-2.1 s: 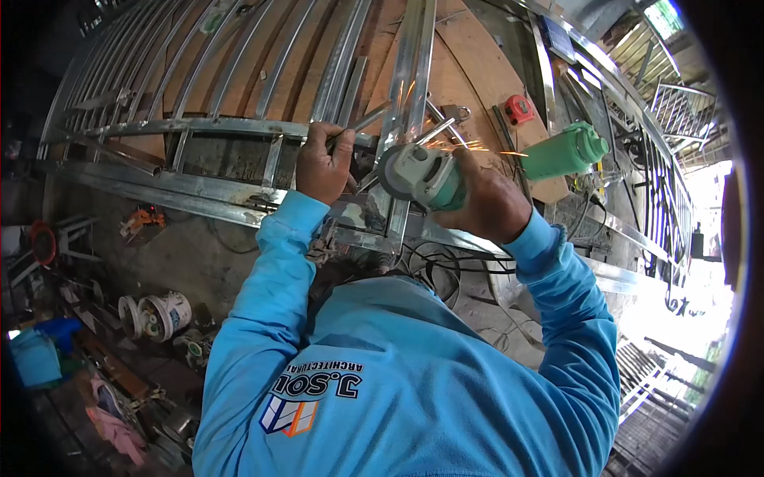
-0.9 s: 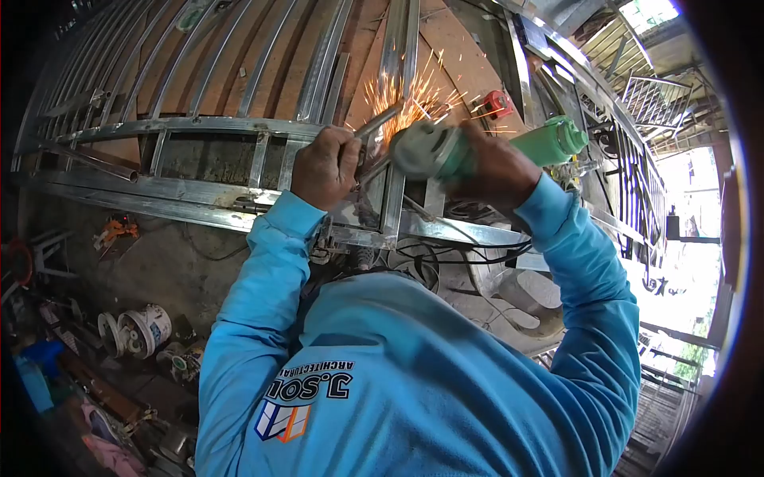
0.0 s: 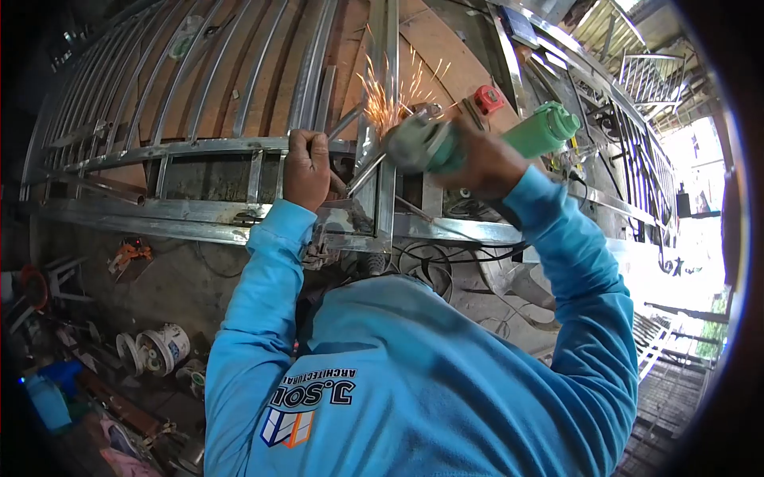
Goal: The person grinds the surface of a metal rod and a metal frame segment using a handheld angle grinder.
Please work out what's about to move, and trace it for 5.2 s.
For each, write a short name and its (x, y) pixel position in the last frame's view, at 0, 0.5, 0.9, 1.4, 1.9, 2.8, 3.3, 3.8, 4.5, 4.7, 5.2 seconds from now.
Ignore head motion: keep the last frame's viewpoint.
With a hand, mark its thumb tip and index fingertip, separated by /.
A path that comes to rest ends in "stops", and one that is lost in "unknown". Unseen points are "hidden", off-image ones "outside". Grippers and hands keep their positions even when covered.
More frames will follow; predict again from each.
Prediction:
green angle grinder: (439, 148) (456, 140) (469, 133) (490, 135) (510, 213) (462, 193) (518, 233) (504, 222) (438, 177) (454, 182) (451, 186)
U-shaped steel rod: (366, 173) (371, 165) (374, 157) (383, 151) (390, 153) (364, 157) (376, 159) (375, 159) (355, 156) (362, 158) (362, 157)
left hand: (323, 136)/(319, 142) (318, 135)/(320, 145) (315, 136)/(316, 147) (325, 137)/(321, 138) (346, 187)/(365, 161) (330, 204)/(352, 196) (318, 168)/(311, 153) (329, 155)/(318, 151) (328, 152)/(325, 153) stops
right hand: (441, 183)/(453, 134) (448, 169)/(469, 127) (455, 158)/(480, 127) (476, 155)/(501, 128) (492, 228)/(519, 193) (451, 220)/(472, 177) (501, 241)/(523, 216) (484, 236)/(506, 202) (431, 208)/(450, 167) (445, 211)/(463, 171) (441, 217)/(462, 173)

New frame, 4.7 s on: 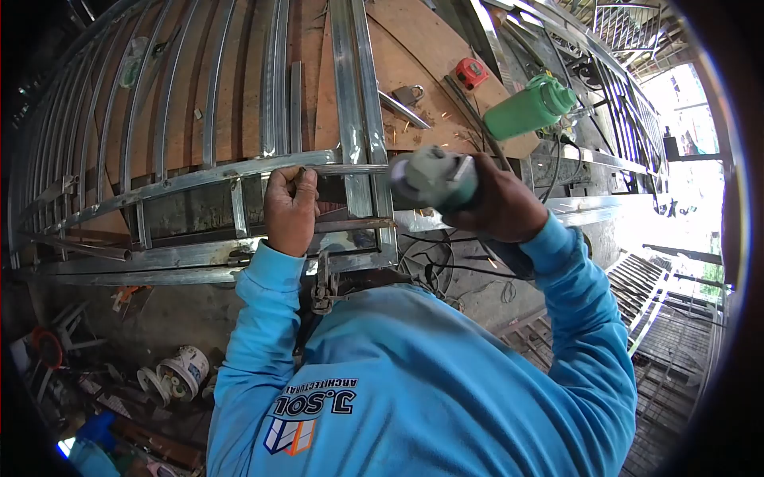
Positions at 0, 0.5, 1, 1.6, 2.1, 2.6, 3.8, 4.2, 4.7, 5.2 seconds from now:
green angle grinder: (456, 186) (454, 191) (408, 181) (502, 190) (522, 229) (511, 226) (443, 225) (456, 203) (472, 185) (460, 189)
U-shaped steel rod: (351, 169) (351, 169) (323, 172) (377, 168) (336, 149) (358, 194) (351, 197) (357, 193) (372, 182) (366, 179)
left hand: (311, 171)/(309, 171) (312, 171)/(310, 172) (295, 170)/(309, 173) (320, 169)/(314, 173) (277, 179)/(275, 172) (322, 233)/(303, 217) (339, 224)/(330, 206) (342, 225)/(332, 208) (347, 229)/(337, 207) (344, 209)/(339, 195)
right hand: (450, 220)/(464, 171) (448, 227)/(464, 174) (406, 222)/(418, 166) (490, 213)/(507, 167) (507, 245)/(524, 215) (491, 248)/(516, 201) (430, 256)/(455, 198) (445, 227)/(474, 178) (458, 207)/(487, 172) (447, 214)/(478, 170)

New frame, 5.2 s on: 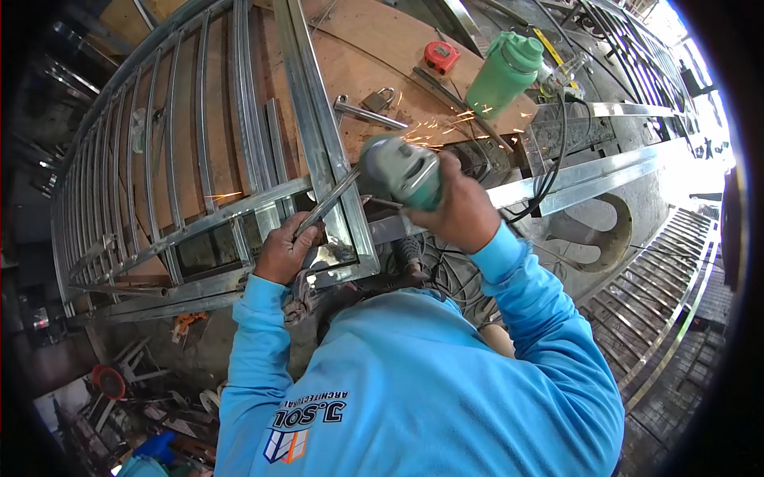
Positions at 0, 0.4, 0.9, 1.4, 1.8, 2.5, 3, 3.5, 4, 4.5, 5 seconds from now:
green angle grinder: (420, 187) (433, 178) (411, 201) (443, 151) (406, 183) (426, 150) (444, 138) (403, 164) (402, 167) (400, 155) (419, 129)
U-shaped steel rod: (333, 197) (339, 188) (332, 196) (340, 190) (334, 201) (341, 192) (348, 183) (341, 198) (341, 200) (341, 204) (344, 195)
left hand: (315, 229)/(313, 216) (314, 225)/(312, 215) (317, 224)/(316, 215) (322, 232)/(317, 213) (322, 233)/(321, 214) (323, 235)/(323, 212) (322, 243)/(314, 222) stops
right hand: (410, 216)/(437, 162) (415, 207)/(447, 157) (403, 224)/(431, 170) (436, 181)/(445, 131) (412, 217)/(416, 161) (427, 181)/(436, 130) (439, 173)/(442, 114) (413, 195)/(408, 144) (408, 200)/(409, 145) (409, 192)/(397, 135) (425, 166)/(415, 111)

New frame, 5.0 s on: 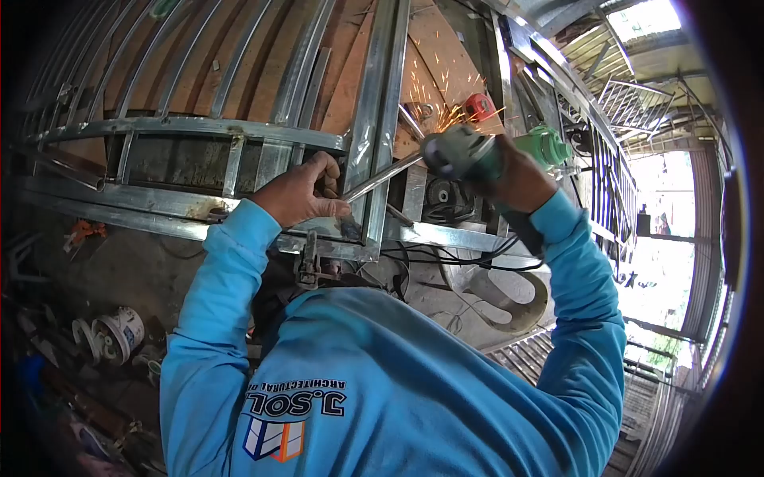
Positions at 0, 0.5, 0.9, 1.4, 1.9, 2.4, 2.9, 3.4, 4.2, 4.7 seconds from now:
green angle grinder: (480, 161) (492, 169) (504, 174) (521, 227) (552, 234) (491, 164) (469, 144) (467, 142) (467, 152) (467, 152)
U-shaped steel rod: (382, 176) (389, 174) (401, 169) (397, 183) (397, 183) (397, 183) (397, 183) (397, 183) (390, 181) (371, 186)
left hand: (350, 214)/(331, 180) (352, 213)/(334, 183) (349, 208)/(334, 180) (485, 348)/(486, 286) (521, 263)/(512, 236) (484, 183)/(463, 176) (463, 168)/(435, 151) (464, 173)/(433, 148) (324, 163)/(339, 143) (312, 171)/(323, 157)
right hand: (470, 191)/(482, 146) (464, 198)/(483, 164) (478, 191)/(502, 166) (514, 212)/(484, 189) (541, 239)/(529, 218) (560, 215)/(558, 218) (538, 186)/(542, 184) (540, 190)/(552, 187) (486, 231)/(489, 221) (453, 253)/(458, 246)

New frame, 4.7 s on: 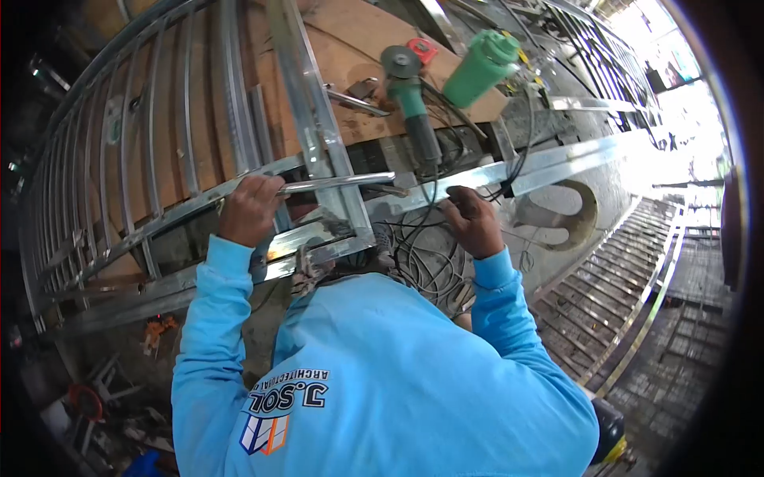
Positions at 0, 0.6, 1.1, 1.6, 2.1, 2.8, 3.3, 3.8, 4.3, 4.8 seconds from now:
U-shaped steel rod: (334, 182) (321, 171) (304, 153) (298, 161) (270, 161) (208, 220) (304, 179) (333, 180) stops
short steel tube: (358, 103) (358, 103) (358, 103) (358, 103) (358, 103) (349, 92) (401, 132) (416, 187) (412, 181) (410, 179)
left hand: (280, 197)/(280, 183) (284, 201)/(275, 193) (273, 190)/(264, 184) (269, 209)/(258, 198) (262, 203)/(252, 193) (146, 241)/(164, 234) (228, 172)/(245, 175) (273, 165)/(274, 173) stops
right hand: (445, 203)/(450, 193) (439, 189)/(441, 176) (379, 191)/(380, 179) (403, 198)/(404, 188) (366, 183)/(368, 172) (358, 108)/(362, 97) (421, 157)/(412, 143) (440, 202)/(434, 184) (436, 194)/(430, 174) (431, 194)/(424, 175)

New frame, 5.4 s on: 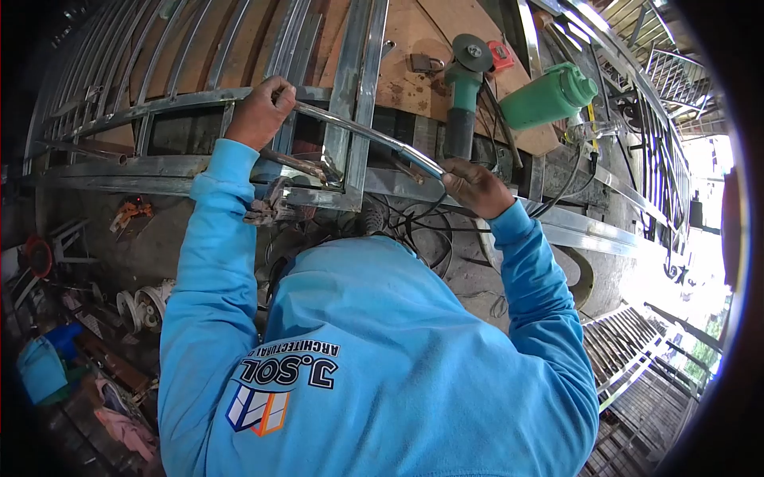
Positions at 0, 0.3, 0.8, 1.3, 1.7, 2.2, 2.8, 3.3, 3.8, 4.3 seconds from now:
U-shaped steel rod: (351, 125) (354, 124) (354, 118) (362, 106) (339, 99) (338, 95) (341, 99) (349, 109) (370, 109) (334, 120)
short steel tube: (425, 162) (428, 158) (421, 147) (423, 145) (421, 140) (417, 140) (413, 139) (414, 149) (424, 136) (436, 187)
left hand: (294, 89)/(288, 93) (292, 90)/(286, 96) (289, 84)/(285, 91) (315, 69)/(311, 76) (295, 63)/(295, 69) (295, 60)/(293, 66) (296, 62)/(293, 67) (303, 70)/(300, 68) (308, 70)/(303, 70) outside
right hand: (443, 180)/(435, 174) (442, 180)/(444, 159) (436, 162)/(438, 158) (440, 164)/(442, 149) (437, 160)/(437, 141) (427, 154)/(432, 147) (421, 152)/(429, 148) (418, 162)/(429, 160) (422, 149)/(437, 142) (406, 207)/(422, 198)

